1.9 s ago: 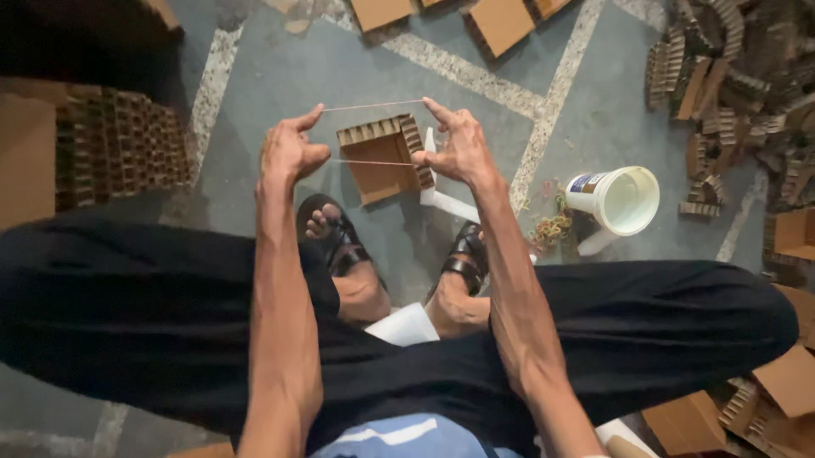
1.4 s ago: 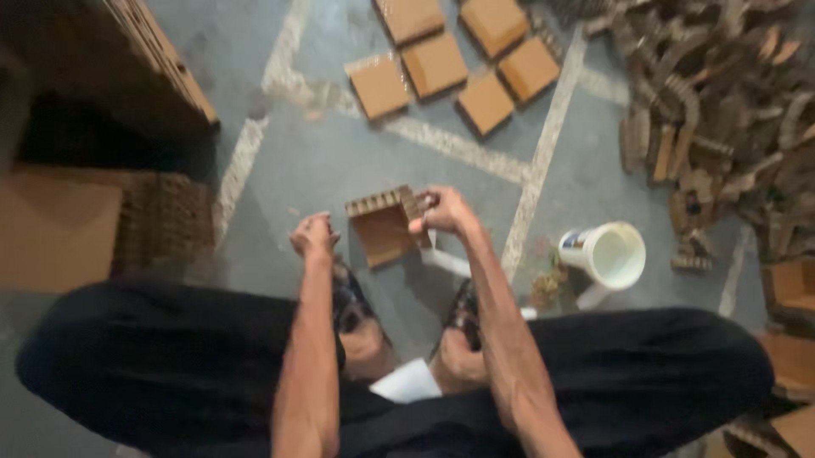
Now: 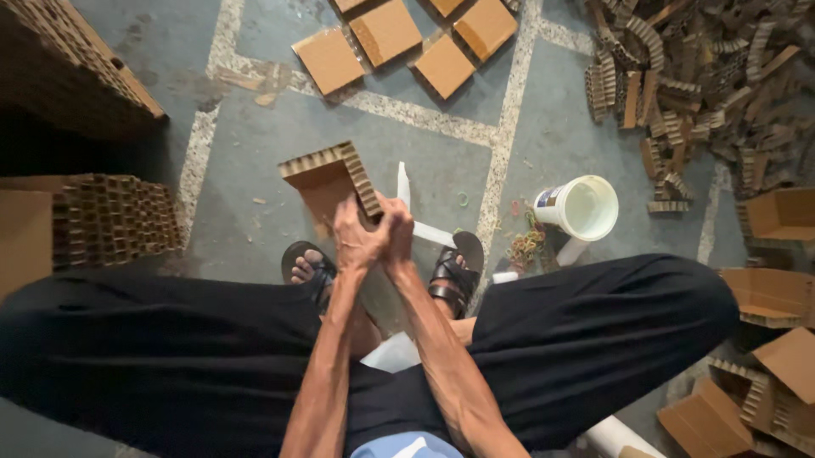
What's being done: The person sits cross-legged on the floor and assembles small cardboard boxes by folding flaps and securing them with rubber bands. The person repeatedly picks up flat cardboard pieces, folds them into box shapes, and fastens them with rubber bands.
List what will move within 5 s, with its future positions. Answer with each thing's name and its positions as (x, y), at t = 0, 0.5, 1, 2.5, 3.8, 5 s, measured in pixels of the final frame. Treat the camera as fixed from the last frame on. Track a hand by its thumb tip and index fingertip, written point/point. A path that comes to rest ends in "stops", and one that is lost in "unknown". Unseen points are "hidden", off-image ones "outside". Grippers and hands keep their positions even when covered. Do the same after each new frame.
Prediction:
honeycomb cardboard corner box: (331, 186) (309, 193) (334, 185) (340, 200) (328, 198) (380, 216)
white foam strip: (405, 197) (405, 200) (414, 162) (355, 195) (348, 208) (470, 134)
left hand: (393, 215)/(359, 196) (361, 217)/(331, 201) (325, 196)/(320, 190) (344, 210)/(332, 199) (324, 208)/(312, 198) (366, 243)/(350, 225)
right hand: (370, 210)/(372, 195) (403, 201)/(419, 184) (415, 172)/(420, 154) (416, 207)/(386, 159) (414, 220)/(386, 180) (468, 133)/(455, 114)

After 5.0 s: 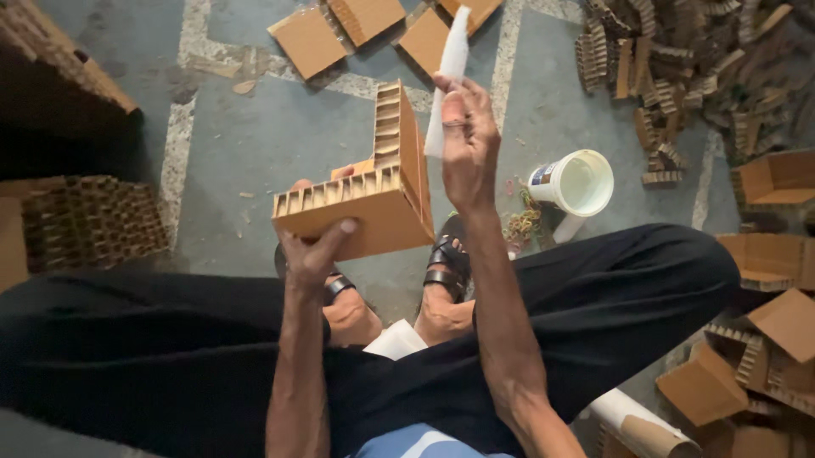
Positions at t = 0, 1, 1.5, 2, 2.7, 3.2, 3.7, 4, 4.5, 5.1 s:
honeycomb cardboard corner box: (367, 191) (408, 190) (355, 180) (344, 170) stops
white foam strip: (448, 83) (434, 70) (488, 107) (414, 130) (405, 174) stops
thin pink rubber band: (415, 204) (411, 178) (408, 164) (393, 197) (387, 197) (381, 194) stops
left hand: (354, 220)/(337, 202) (404, 248)/(384, 232) (320, 216)/(315, 202) (280, 198)/(292, 173) (287, 183)/(310, 173) (294, 177)/(318, 169) stops
right hand: (453, 97)/(438, 79) (462, 104)/(433, 95) (468, 134)/(495, 97) (447, 171)/(426, 131) (443, 212)/(420, 180) (438, 217)/(417, 181) stops

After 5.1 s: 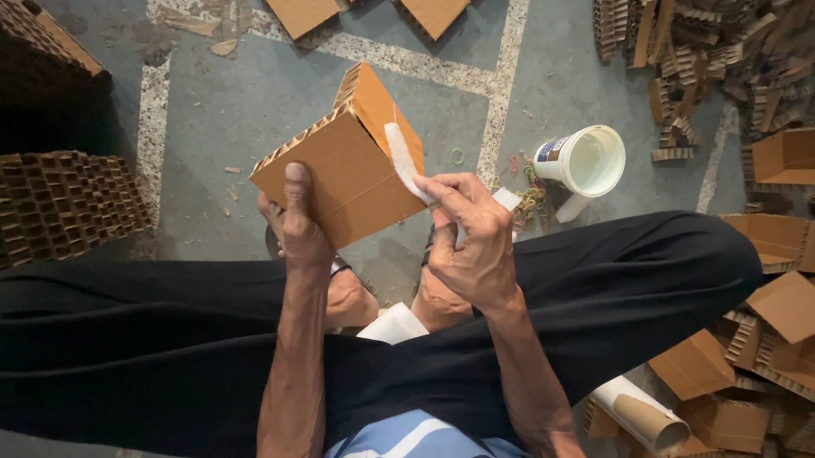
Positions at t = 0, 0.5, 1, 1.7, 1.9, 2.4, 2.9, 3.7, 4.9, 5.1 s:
honeycomb cardboard corner box: (344, 162) (349, 161) (368, 171) (368, 170) (368, 170) (368, 169) (372, 152) stops
white foam strip: (406, 165) (412, 163) (418, 125) (424, 145) (426, 147) (427, 146) (432, 157) stops
thin pink rubber band: (378, 182) (382, 180) (395, 196) (380, 211) (381, 211) (381, 210) hidden hidden hidden hidden
left hand: (292, 170)/(313, 160) (300, 171)/(313, 161) (331, 175)/(328, 166) (345, 185)/(320, 180) (345, 187)/(320, 182) (351, 186)/(350, 185) (370, 184)/(347, 163) (378, 187)/(367, 176) stops
right hand: (440, 213)/(420, 175) (445, 205)/(427, 169) (449, 170)/(434, 131) (397, 202)/(418, 132) (397, 200)/(420, 135) (398, 199)/(417, 135) (406, 192)/(429, 117) (411, 177)/(429, 125) stops

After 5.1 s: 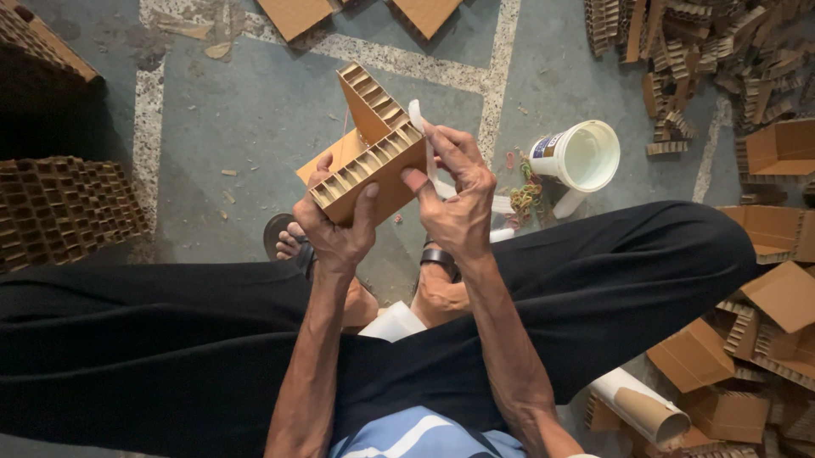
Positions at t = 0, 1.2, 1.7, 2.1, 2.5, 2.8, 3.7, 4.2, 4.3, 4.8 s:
honeycomb cardboard corner box: (364, 150) (364, 148) (365, 149) (364, 154) (356, 163) stops
white foam strip: (428, 153) (427, 151) (426, 152) (417, 150) (410, 155) (418, 174) (420, 179) stops
left hand: (372, 184)/(363, 174) (372, 185)/(360, 171) (370, 183)/(344, 157) (359, 174)/(343, 165) (341, 165)/(333, 163) (338, 162)/(333, 165) stops
right hand: (405, 173)/(419, 124) (404, 175)/(418, 123) (404, 173)/(418, 120) (428, 184)/(411, 118) (435, 188)/(405, 125) (435, 188)/(409, 125) (462, 174)/(425, 131) (464, 171)/(434, 134) stops

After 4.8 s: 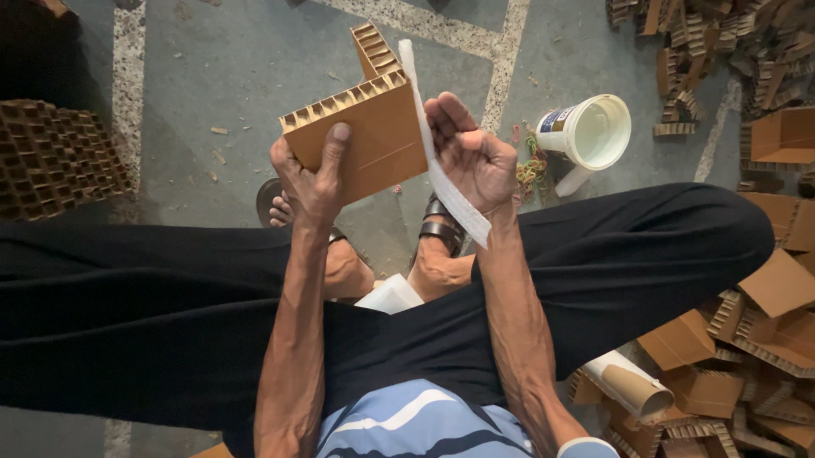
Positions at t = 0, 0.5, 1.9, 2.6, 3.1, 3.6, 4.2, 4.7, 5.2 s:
white foam strip: (429, 150) (430, 151) (429, 152) (429, 153) (427, 153) (426, 154) (425, 154) (422, 145) (415, 127)
left hand: (344, 127)/(338, 131) (342, 127)/(335, 131) (342, 129)/(331, 134) (341, 130)/(334, 133) (341, 131)/(334, 140) (339, 134)/(334, 137) (339, 130)/(334, 137) (333, 120)/(328, 119) (331, 122)/(325, 120)
right hand: (470, 140)/(445, 99) (467, 138)/(442, 97) (464, 140)/(439, 100) (462, 139)/(436, 99) (460, 138)/(435, 98) (457, 140)/(433, 100) (454, 141)/(431, 99) (429, 135)/(430, 92) (417, 132)/(422, 100)

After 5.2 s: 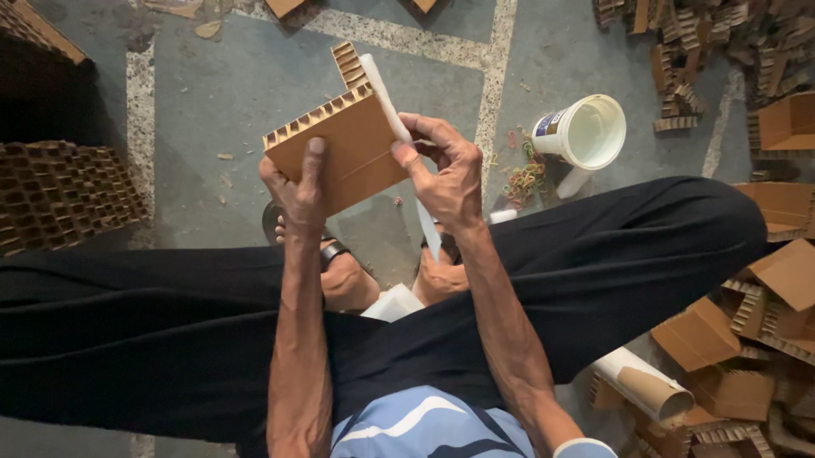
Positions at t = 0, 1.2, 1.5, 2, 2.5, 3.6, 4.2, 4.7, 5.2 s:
honeycomb cardboard corner box: (339, 140) (326, 119) (332, 111) (394, 105) hidden hidden hidden hidden hidden
white foam strip: (404, 140) (423, 157) (431, 177) stops
thin pink rubber band: (367, 163) (334, 133) hidden hidden hidden hidden hidden hidden hidden
cardboard square with two glued edges: hidden hidden hidden hidden outside (377, 12) (394, 90) (366, 121) (355, 119)
plain cardboard square: hidden outside outside outside outside (286, 31) (213, 97) stops
cardboard square with one glued edge: hidden hidden hidden hidden hidden (360, 82) (379, 161) (345, 154) (342, 153)
left hand: (316, 140)/(312, 139) (241, 144)/(281, 107) (263, 139)/(294, 110) (341, 164)/(375, 180) (332, 124)/(358, 125) (292, 144)/(287, 143) (367, 175)/(361, 195) (349, 170)/(322, 185) (353, 170)/(318, 182)
right hand: (398, 145)/(401, 114) (455, 138)/(468, 109) (352, 198)/(410, 119) (448, 130)/(449, 148) (616, 34)/outside (335, 110)/(377, 92) (411, 104)/(424, 52) (384, 130)/(402, 106) (374, 133)/(379, 112)

